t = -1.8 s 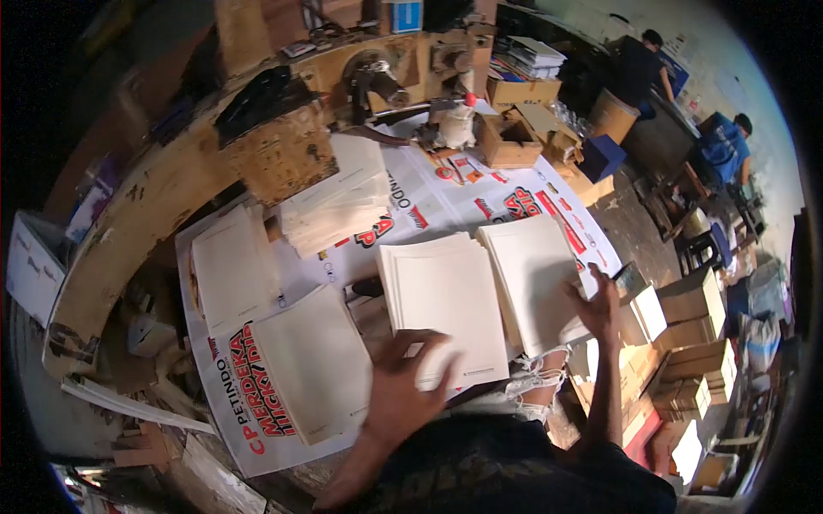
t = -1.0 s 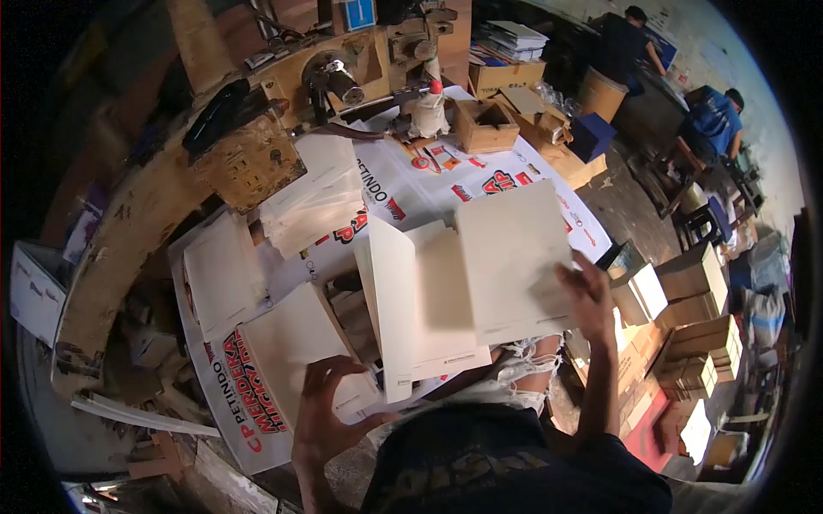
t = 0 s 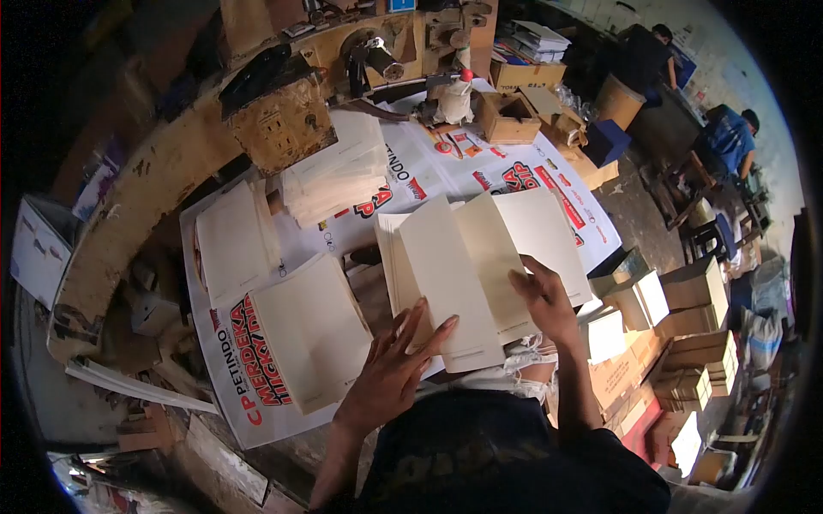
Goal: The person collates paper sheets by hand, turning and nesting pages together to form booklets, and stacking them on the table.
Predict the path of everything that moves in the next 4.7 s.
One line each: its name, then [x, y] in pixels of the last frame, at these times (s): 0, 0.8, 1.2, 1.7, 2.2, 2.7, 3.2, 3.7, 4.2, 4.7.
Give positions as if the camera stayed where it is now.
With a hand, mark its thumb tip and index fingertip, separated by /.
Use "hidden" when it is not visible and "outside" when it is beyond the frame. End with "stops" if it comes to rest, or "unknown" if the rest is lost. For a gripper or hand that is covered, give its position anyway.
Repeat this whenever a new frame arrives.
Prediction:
folded cream paper booklet: [495, 263] [624, 235] [597, 244] [529, 273] [487, 284] [369, 309] [291, 330] [242, 342] stops
folded cream paper sheet: [447, 283] [467, 297] [480, 302] [470, 273] hidden hidden hidden hidden hidden hidden
folded cream paper sheet: [309, 332] [309, 332] [309, 332] [309, 332] [334, 323] [327, 337] hidden hidden hidden hidden
left hand: [429, 369]/[444, 325] [433, 354]/[444, 330] [508, 368]/[481, 342] [474, 362]/[445, 302] [350, 380]/[337, 372] [306, 380]/[294, 363] [276, 341]/[260, 331] [241, 375]/[224, 375] stops
right hand: [513, 275]/[511, 259] [662, 261]/[669, 241] [641, 263]/[651, 241] [564, 284]/[571, 262] [525, 295]/[545, 274] [411, 336]/[412, 302] [331, 296]/[319, 279] outside outside outside/[467, 0]

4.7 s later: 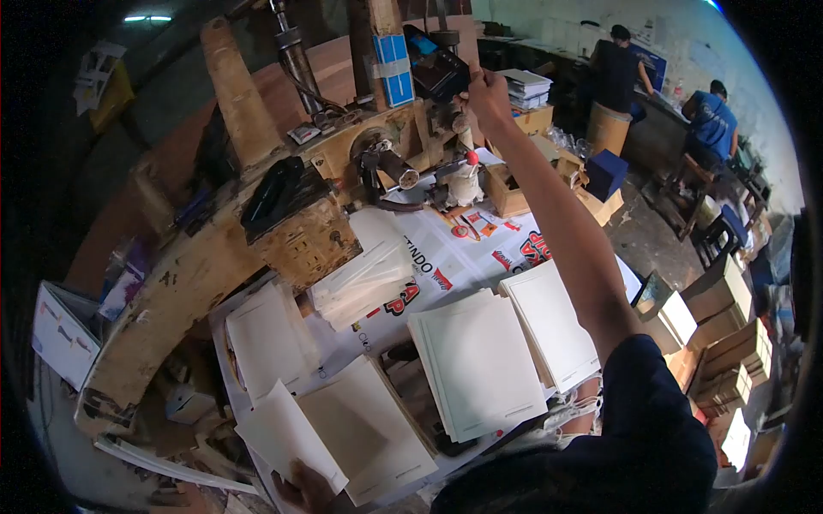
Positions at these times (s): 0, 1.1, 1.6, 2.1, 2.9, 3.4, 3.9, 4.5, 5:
folded cream paper booklet: [289, 437] [288, 439] [289, 439] [289, 439] [287, 438] [286, 439] [286, 440] [285, 439] [344, 389]
left hand: [296, 465]/[274, 469] [292, 467]/[277, 468] [290, 466]/[284, 465] [291, 464]/[288, 465] [292, 466]/[283, 463] [294, 466]/[275, 469] [293, 466]/[281, 465] [292, 467]/[280, 466] [340, 446]/[291, 437]
right hand: [469, 64]/[460, 79] [474, 70]/[448, 49] [467, 72]/[439, 26] [443, 47]/[427, 27] [420, 44]/[412, 25] [416, 42]/[402, 27] [416, 40]/[415, 38] [438, 17]/[432, 11] [532, 343]/[506, 330]

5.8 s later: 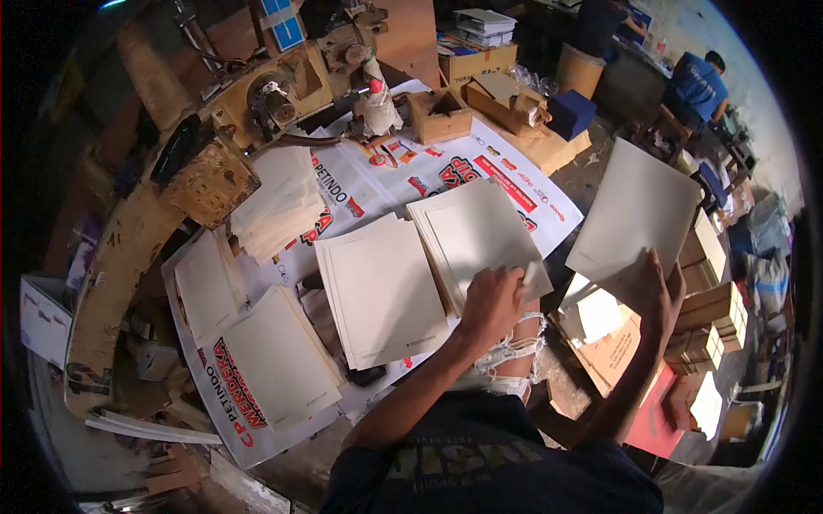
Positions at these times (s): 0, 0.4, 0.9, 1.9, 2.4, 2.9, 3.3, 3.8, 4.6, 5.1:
folded cream paper booklet: [635, 221] [590, 216] [550, 234] [494, 244] [581, 210] [545, 226] [434, 270] [412, 276] [203, 336] [200, 291]
folded cream paper sheet: [383, 293] [383, 293] [383, 293] [385, 303] [399, 300] [379, 280] [388, 286] hidden hidden hidden
left hand: [520, 289]/[516, 277] [512, 279]/[500, 273] [506, 309]/[483, 280] [325, 371]/[324, 368] [442, 363]/[424, 334] [392, 339]/[390, 339] [345, 389]/[313, 353] [276, 400]/[272, 397] [196, 364]/[186, 358] [198, 346]/[187, 347]
right hand: [654, 255]/[657, 244] [625, 232]/[626, 224] [589, 240]/[604, 224] [525, 257]/[532, 231] [606, 226]/[618, 198] [576, 243]/[589, 218] [443, 283]/[449, 258] [423, 285]/[425, 265] [308, 248]/[299, 244] outside/[344, 10]

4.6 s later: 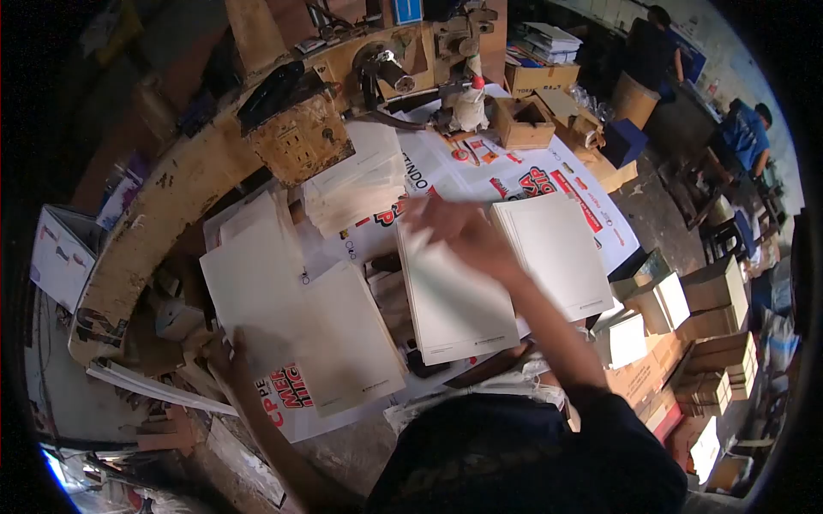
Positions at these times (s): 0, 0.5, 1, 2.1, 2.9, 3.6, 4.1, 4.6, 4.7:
folded cream paper booklet: [257, 302] [251, 254] stops
black smartphone: hidden outside outside [482, 8] outside hidden hidden hidden hidden
folded cream paper booklet: [556, 254] [556, 254] [556, 254] [556, 254] [556, 254] [556, 254] [556, 254] [593, 269] [578, 271]
left hand: [238, 331]/[226, 323] [235, 311]/[222, 311] [256, 332]/[240, 329] [248, 332]/[239, 329] [250, 335]/[236, 331] [230, 347]/[223, 341] [509, 359]/[499, 327] [478, 334]/[468, 331] [477, 332]/[468, 328]
right hand: [423, 225]/[408, 220] outside/[460, 2] [544, 14]/[526, 15] [544, 25]/[528, 22] outside [583, 151]/[587, 146] [595, 272]/[604, 255] [609, 264]/[609, 250] [599, 265]/[600, 248]

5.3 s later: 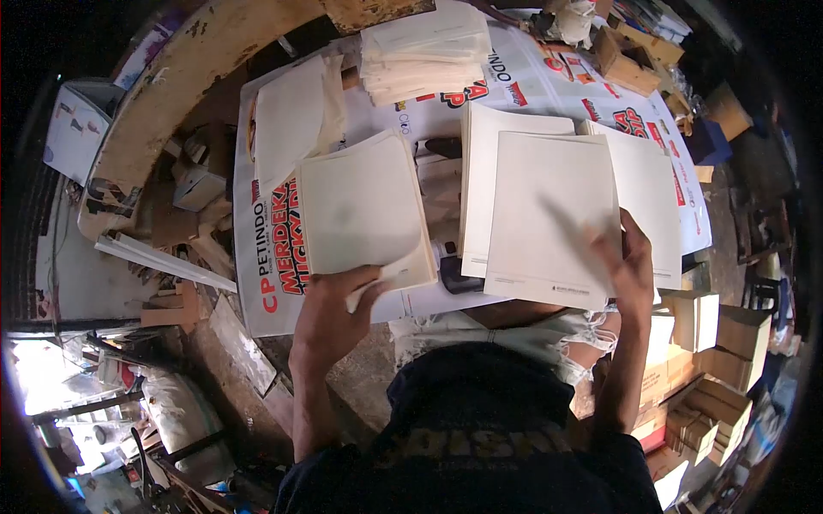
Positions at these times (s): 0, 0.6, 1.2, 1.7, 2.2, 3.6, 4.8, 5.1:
folded cream paper booklet: [550, 218] [435, 192] [376, 191] [756, 272] [738, 252] [687, 215] [566, 197] [416, 213]
folded cream paper sheet: [364, 212] [328, 216] hidden hidden hidden hidden hidden hidden
folded cream paper sheet: hidden hidden hidden [350, 235] [350, 235] [350, 235] [316, 235] [365, 227]
left hand: [391, 290]/[376, 271] [273, 282]/[284, 256] [394, 248]/[331, 194] [681, 283]/[679, 258] [676, 254]/[664, 254] [499, 245]/[494, 250] [260, 305]/[271, 298] [287, 272]/[291, 259]
right hand: [609, 220]/[606, 211] [494, 210]/[500, 171] [570, 229]/[535, 194] [759, 321]/[760, 306] [753, 300]/[753, 291] [722, 265]/[734, 249] [606, 220]/[619, 190] [430, 252]/[434, 198]

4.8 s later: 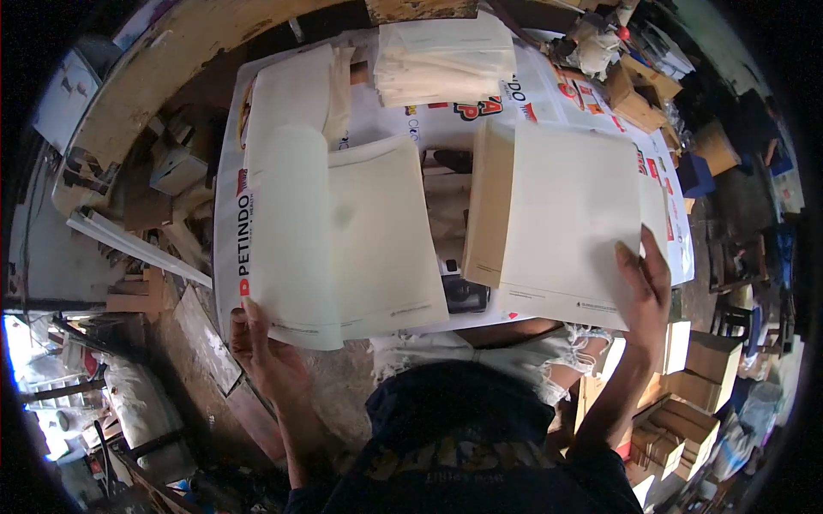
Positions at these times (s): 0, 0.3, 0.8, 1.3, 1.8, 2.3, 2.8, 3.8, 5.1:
folded cream paper booklet: [572, 225] [422, 227] [276, 114] [292, 109] [290, 98] stops
folded cream paper sheet: [309, 238] [359, 234] hidden hidden hidden hidden hidden hidden hidden
folded cream paper booklet: hidden [634, 236] [634, 236] [634, 236] [634, 236] [634, 236] [640, 236] [430, 205] [716, 315]
folded cream paper sheet: hidden [530, 213] [530, 213] [530, 213] [530, 213] [530, 213] [489, 206] hidden hidden
folded cream paper sheet: hidden hidden hidden hidden hidden hidden hidden [641, 238] [663, 237]
left hand: [248, 313]/[260, 306] [278, 277]/[280, 262] [235, 147]/[229, 132] [272, 175]/[266, 121] [271, 146]/[268, 110] [567, 307]/[569, 264] [479, 311]/[468, 261] [273, 255]/[277, 241] [660, 293]/[652, 286]
right hand: [615, 254]/[626, 226] [443, 271]/[451, 214] [401, 327]/[390, 270] [466, 401]/[454, 388] [508, 413]/[498, 399] [658, 271]/[683, 260] [677, 269]/[682, 253] [452, 247]/[459, 205] [723, 343]/[719, 335]

